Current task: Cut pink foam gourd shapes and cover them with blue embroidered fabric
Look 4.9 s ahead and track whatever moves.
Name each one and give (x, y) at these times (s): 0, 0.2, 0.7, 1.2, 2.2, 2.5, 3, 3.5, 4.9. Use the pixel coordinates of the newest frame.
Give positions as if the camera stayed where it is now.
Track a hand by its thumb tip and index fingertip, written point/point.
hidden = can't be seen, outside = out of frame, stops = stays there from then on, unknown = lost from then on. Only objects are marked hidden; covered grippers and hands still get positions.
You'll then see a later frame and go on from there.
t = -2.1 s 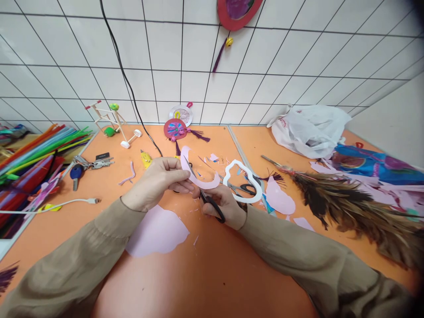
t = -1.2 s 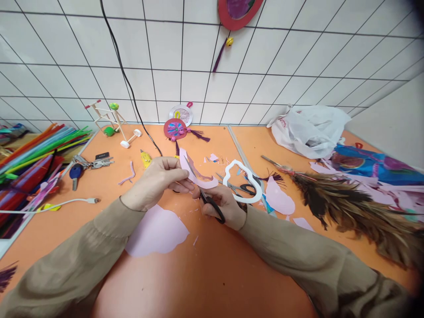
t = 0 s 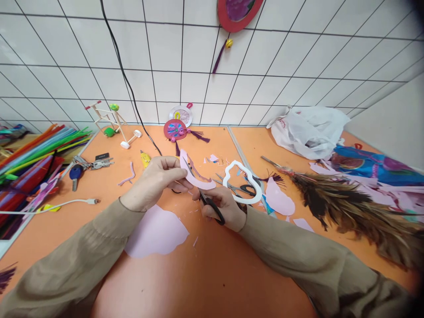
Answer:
left hand: (192, 174)/(188, 178) (192, 175)/(189, 178) (192, 173)/(187, 177) (194, 176)/(190, 181) (195, 178)/(193, 182) stops

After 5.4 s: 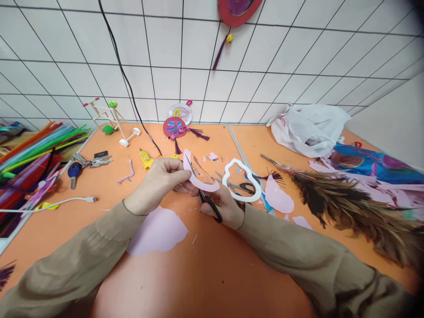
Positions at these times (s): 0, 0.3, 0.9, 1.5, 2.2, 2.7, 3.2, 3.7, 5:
left hand: (195, 175)/(193, 182) (196, 174)/(194, 181) (193, 173)/(186, 175) (198, 173)/(188, 175) (195, 173)/(188, 175) (194, 176)/(188, 179) (194, 176)/(188, 179) stops

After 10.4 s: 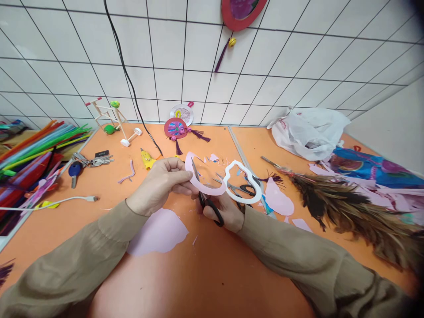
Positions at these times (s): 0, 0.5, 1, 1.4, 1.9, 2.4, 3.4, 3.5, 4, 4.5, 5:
right hand: (200, 215)/(194, 198) (198, 211)/(198, 202) (198, 211)/(196, 200) (196, 213)/(199, 202) (199, 213)/(198, 202) (197, 210)/(192, 195) (194, 210)/(199, 201) (194, 210)/(201, 204) (194, 210)/(196, 201) stops

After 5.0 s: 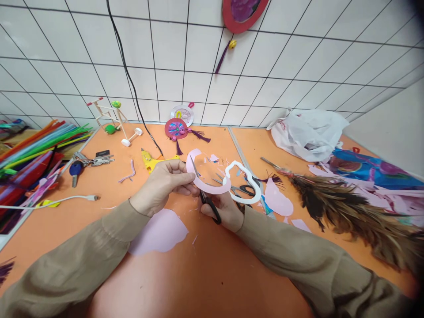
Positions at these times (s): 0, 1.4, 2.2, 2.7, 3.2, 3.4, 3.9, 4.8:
pink foam gourd outline: (204, 187) (177, 173) (194, 256) (221, 252) (219, 227) (220, 227) (214, 222) (207, 198)
black-handled scissors: (203, 196) (185, 201) (208, 209) (208, 204) (207, 206) (207, 206) (203, 210) (203, 226)
left hand: (200, 175)/(192, 177) (165, 152)/(167, 151) (232, 237)/(215, 226) (232, 261)/(210, 244) (209, 223)/(209, 220) (213, 227)/(212, 223) (211, 215)/(200, 225) (192, 187)/(188, 195)
right hand: (197, 212)/(195, 199) (192, 218)/(189, 204) (211, 209)/(211, 199) (213, 212)/(212, 205) unknown

